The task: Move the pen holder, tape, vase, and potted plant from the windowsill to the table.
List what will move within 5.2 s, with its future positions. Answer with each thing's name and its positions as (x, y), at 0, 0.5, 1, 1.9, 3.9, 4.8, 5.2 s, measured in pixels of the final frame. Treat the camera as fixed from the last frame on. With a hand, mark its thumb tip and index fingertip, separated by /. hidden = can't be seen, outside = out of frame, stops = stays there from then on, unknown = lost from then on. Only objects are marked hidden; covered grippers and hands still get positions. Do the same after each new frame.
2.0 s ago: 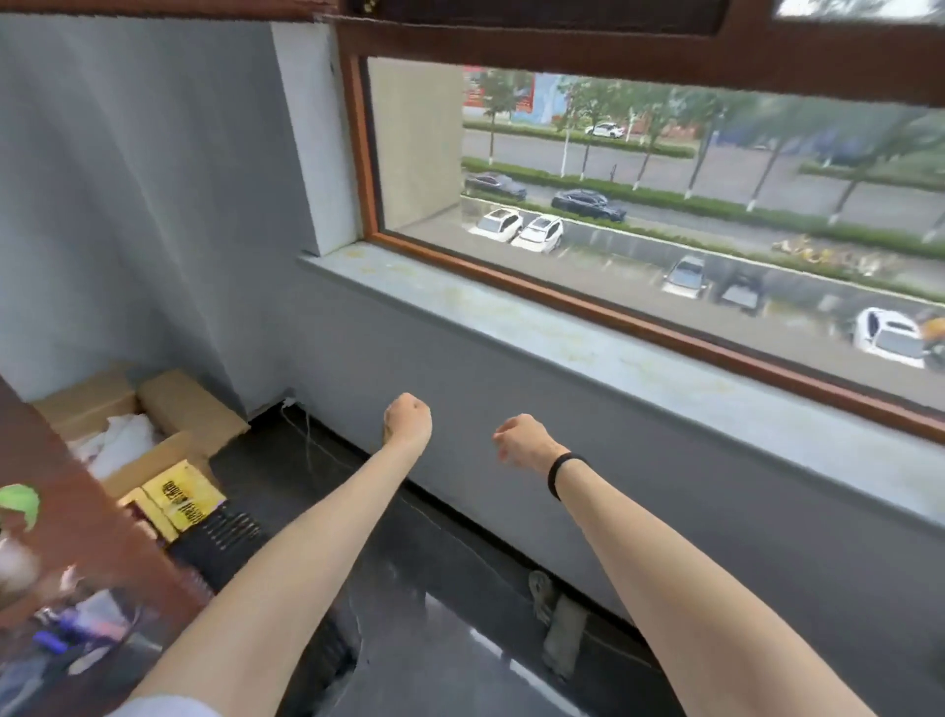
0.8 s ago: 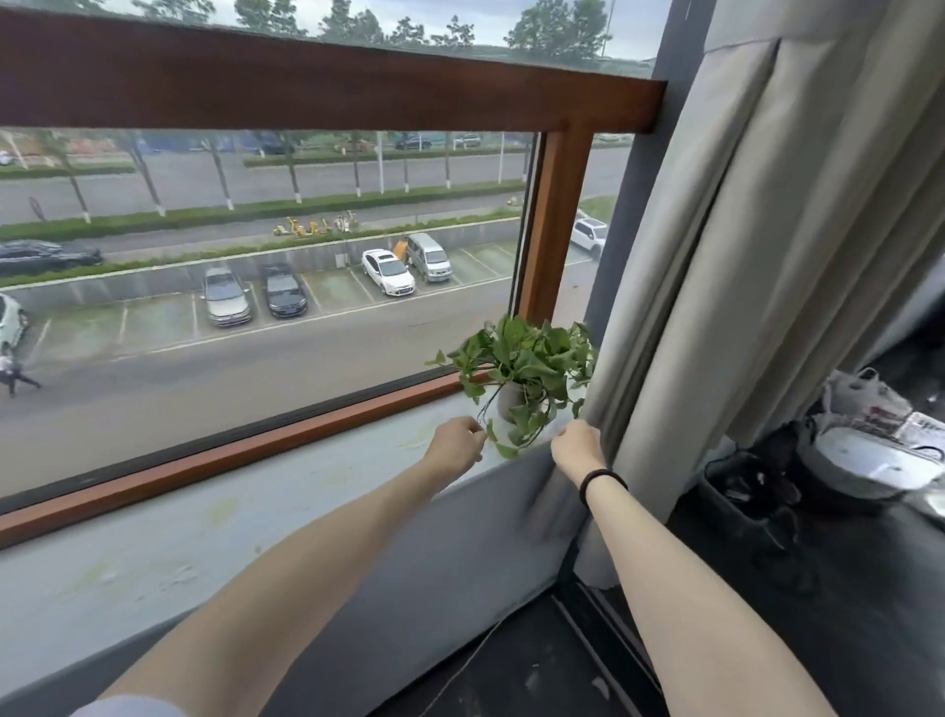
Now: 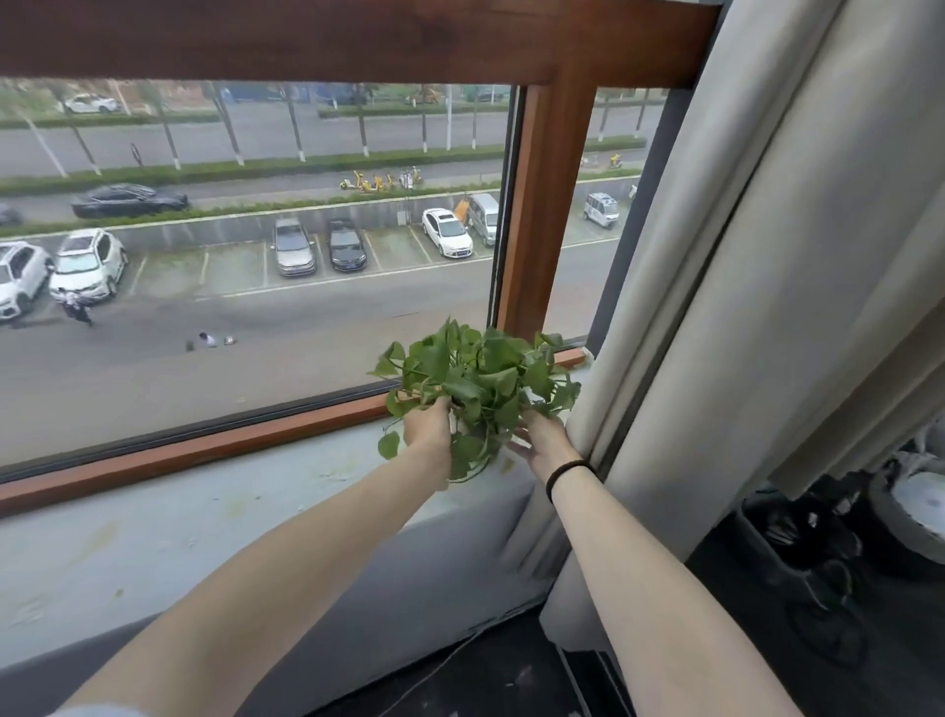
bushy green potted plant: (475, 390) (477, 371) (294, 398) hidden hidden hidden hidden
left hand: (452, 400)/(449, 413) (458, 377)/(447, 387) (269, 418)/(271, 410) unknown
right hand: (516, 409)/(509, 405) (515, 368)/(511, 366) (337, 381)/(329, 371) outside unknown

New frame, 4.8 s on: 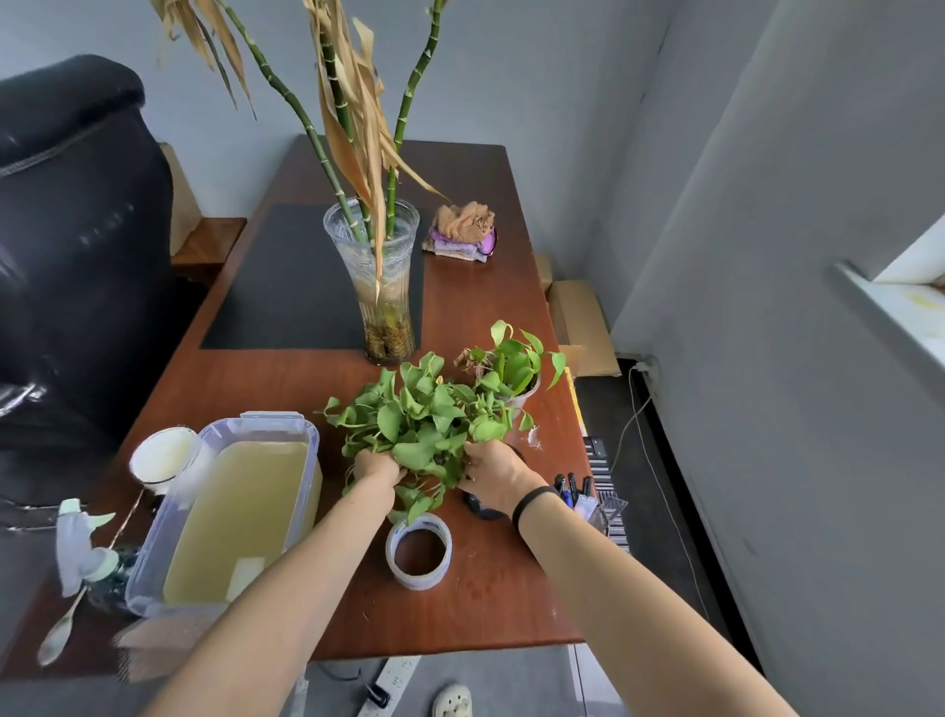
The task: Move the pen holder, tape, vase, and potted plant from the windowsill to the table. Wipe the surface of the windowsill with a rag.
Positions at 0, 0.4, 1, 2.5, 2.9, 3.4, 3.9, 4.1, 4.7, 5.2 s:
beige rag with dark trim: (160, 645) (160, 645) (160, 645) (200, 635) (208, 607) (287, 624) (380, 602) (376, 616) (389, 560) (391, 560)
left hand: (397, 450)/(397, 442) (383, 469)/(383, 466) (358, 550)/(386, 561) (151, 638)/(152, 613) (151, 593)/(157, 598) (288, 563)/(297, 571) (347, 580)/(377, 551) (372, 582)/(389, 563) (304, 535)/(321, 534) (285, 542)/(307, 538)
right hand: (464, 452)/(449, 450) (477, 462)/(464, 474) (453, 590)/(448, 588) (174, 622)/(198, 611) (228, 549)/(226, 569) (264, 562)/(285, 590) (338, 593)/(387, 575) (364, 570)/(371, 580) (486, 548)/(475, 548) (490, 508)/(477, 497)

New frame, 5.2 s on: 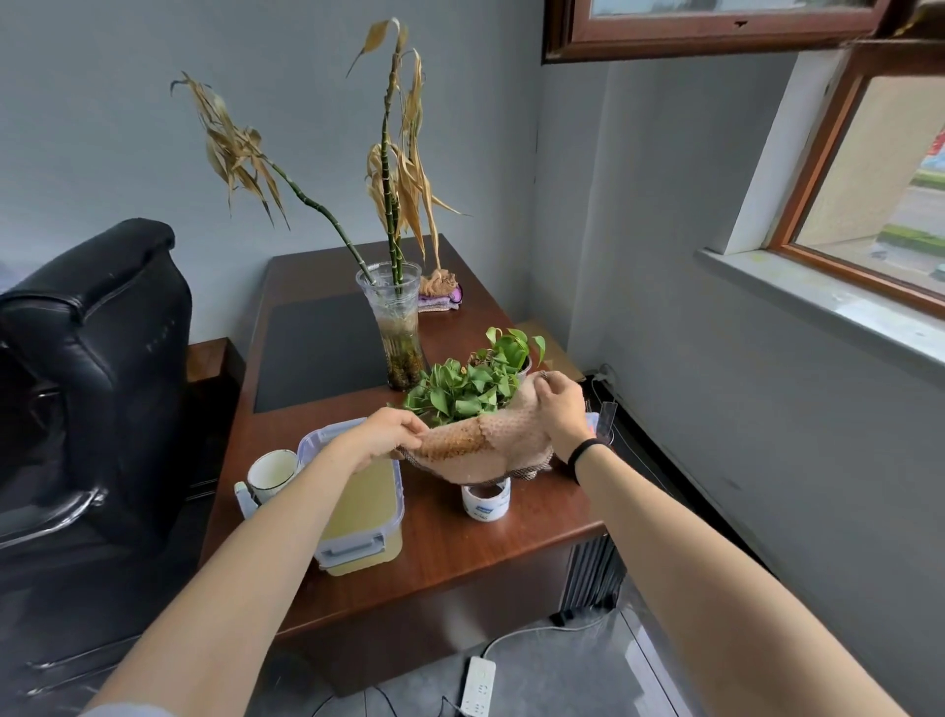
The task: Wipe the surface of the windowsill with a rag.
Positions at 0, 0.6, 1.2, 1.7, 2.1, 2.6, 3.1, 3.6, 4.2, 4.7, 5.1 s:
beige rag with dark trim: (484, 444) (508, 444) (520, 436) (496, 421) (486, 452) (493, 455) (485, 449) (511, 450) (652, 501) (844, 554) outside
left hand: (415, 447)/(429, 439) (508, 431)/(494, 427) (510, 378)/(496, 368) (480, 376)/(463, 368) (463, 410)/(449, 386) (458, 447)/(463, 413) (439, 442)/(451, 430) (474, 414)/(500, 418) (641, 468)/(672, 476) (836, 516)/(839, 519) outside
right hand: (538, 378)/(527, 381) (519, 370)/(516, 389) (554, 414)/(517, 444) (556, 423)/(476, 462) (505, 423)/(491, 425) (519, 432)/(531, 403) (508, 425)/(512, 421) (533, 415)/(541, 423) (695, 483)/(649, 487) (893, 536)/(833, 525) outside

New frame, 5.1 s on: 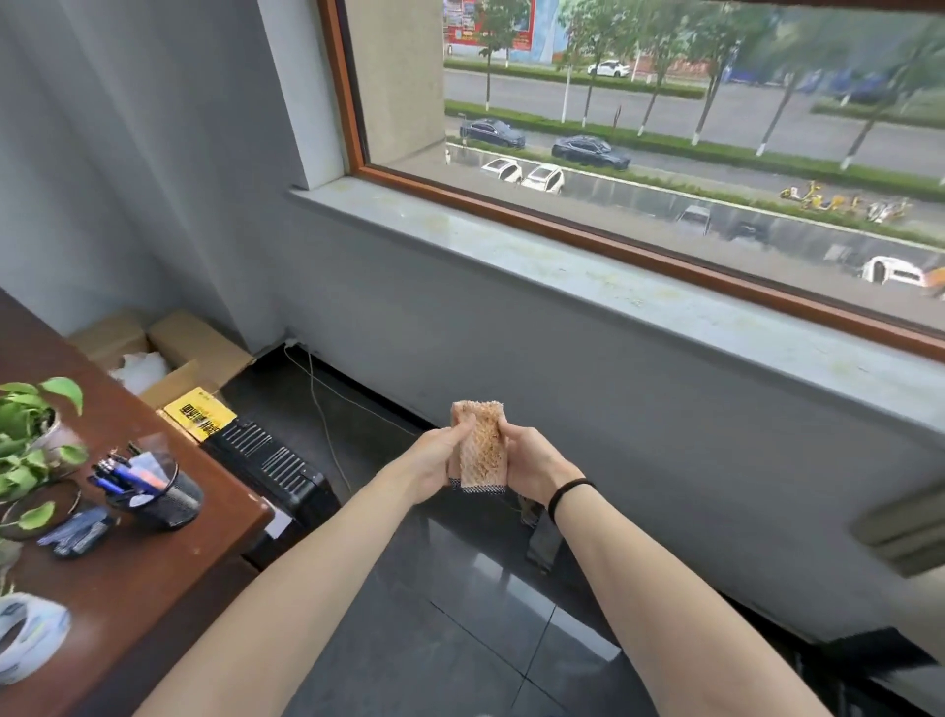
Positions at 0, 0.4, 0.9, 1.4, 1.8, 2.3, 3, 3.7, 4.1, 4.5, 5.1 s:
beige rag with dark trim: (480, 446) (517, 397) (466, 294) (415, 243) (363, 222) (334, 188) (337, 175) (364, 187) (364, 191) (364, 195) (347, 192)
left hand: (475, 416)/(491, 435) (502, 365)/(530, 381) (453, 276)/(468, 285) (409, 222)/(419, 232) (362, 199)/(361, 214) (335, 170)/(335, 180) (349, 172)/(350, 173) (359, 181)/(369, 180) (356, 187)/(372, 185) (360, 188)/(372, 190) (335, 190)/(353, 186)
right hand: (499, 420)/(470, 427) (535, 379)/(516, 380) (487, 283)/(483, 285) (443, 230)/(441, 239) (418, 212)/(414, 217) (375, 192)/(371, 195) (354, 222)/(356, 218) (357, 220)/(359, 216) (358, 219)/(360, 216) (363, 219)/(365, 216) (367, 218)/(369, 215)

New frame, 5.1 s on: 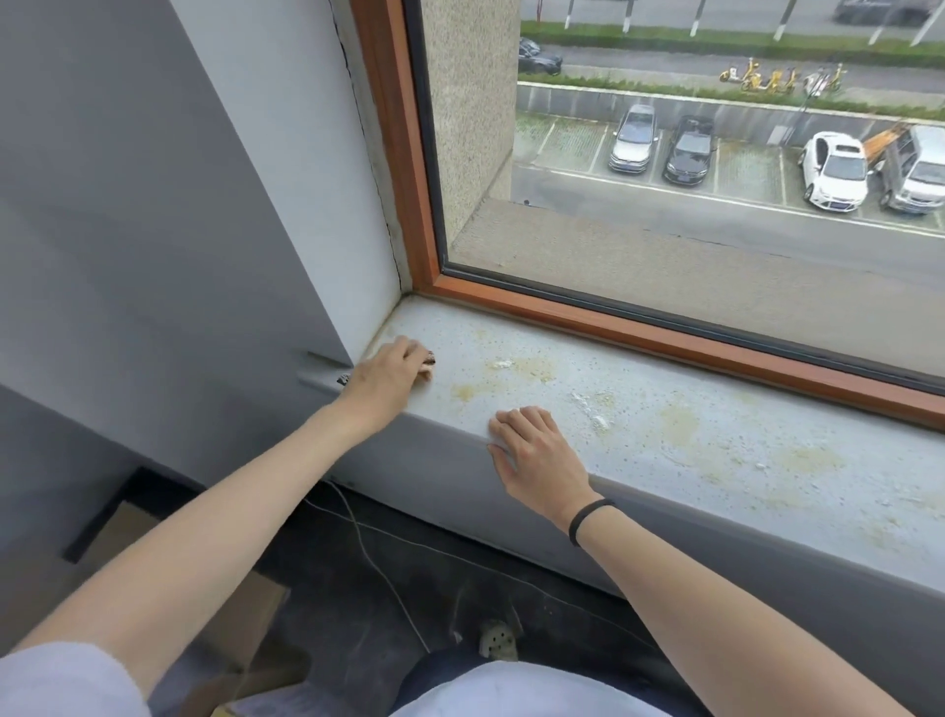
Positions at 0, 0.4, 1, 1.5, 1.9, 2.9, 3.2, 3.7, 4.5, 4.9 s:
beige rag with dark trim: (418, 370) (422, 401) (434, 342) (495, 323) (504, 336) (461, 335) (478, 391) (436, 379) (504, 387) (498, 335)
left hand: (392, 374)/(425, 350) (405, 396)/(437, 386) (423, 326)/(445, 317) (480, 312)/(507, 310) (487, 324)/(516, 326) (464, 323)/(485, 326) (471, 379)/(497, 382) (422, 369)/(450, 358) (490, 374)/(517, 371) (502, 322)/(530, 316)
right hand: (495, 444)/(495, 431) (492, 434)/(493, 427) (496, 424)/(497, 414) (498, 415)/(500, 415) (489, 416)/(489, 409) (540, 464)/(520, 425) (556, 478)/(533, 446) (563, 474)/(537, 454) (616, 490)/(585, 458) (620, 499)/(587, 466)

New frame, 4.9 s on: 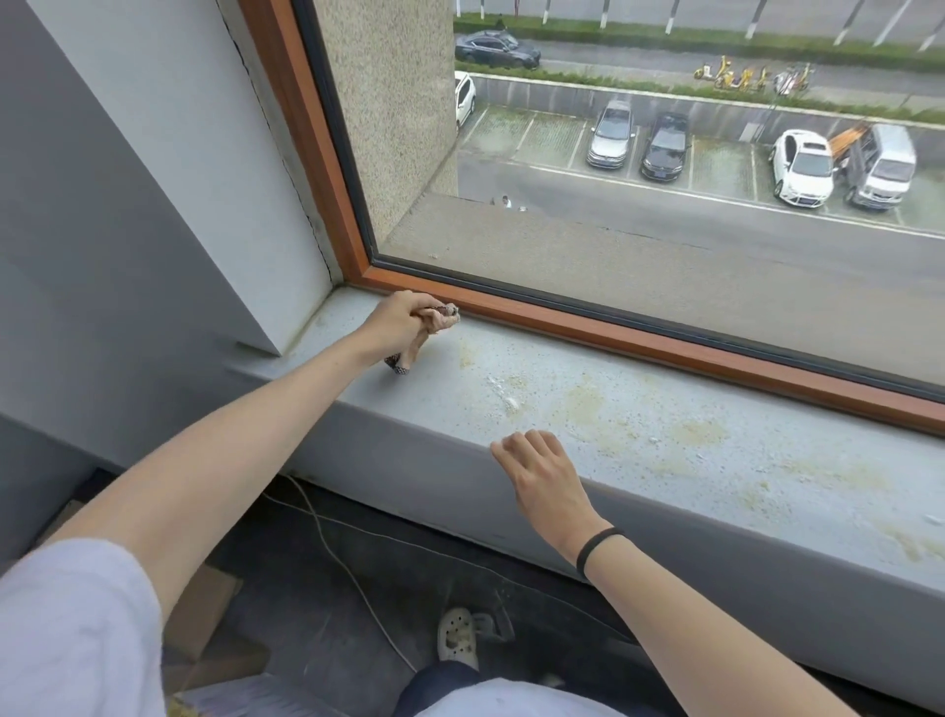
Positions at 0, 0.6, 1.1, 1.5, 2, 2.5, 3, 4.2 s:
beige rag with dark trim: (421, 334) (451, 331) (446, 370) (450, 407) (488, 447) (473, 431) (459, 363) (489, 377)
left hand: (423, 322)/(450, 316) (444, 318)/(463, 325) (436, 354)/(463, 352) (443, 393)/(467, 390) (474, 427)/(512, 439) (454, 420)/(488, 410) (457, 343)/(490, 339) (493, 368)/(509, 365)
right hand: (530, 481)/(500, 452) (527, 476)/(500, 449) (527, 478)/(499, 449) (523, 468)/(502, 454) (564, 498)/(540, 469) (565, 516)/(576, 538) (574, 476)/(571, 484) (570, 479)/(574, 481)

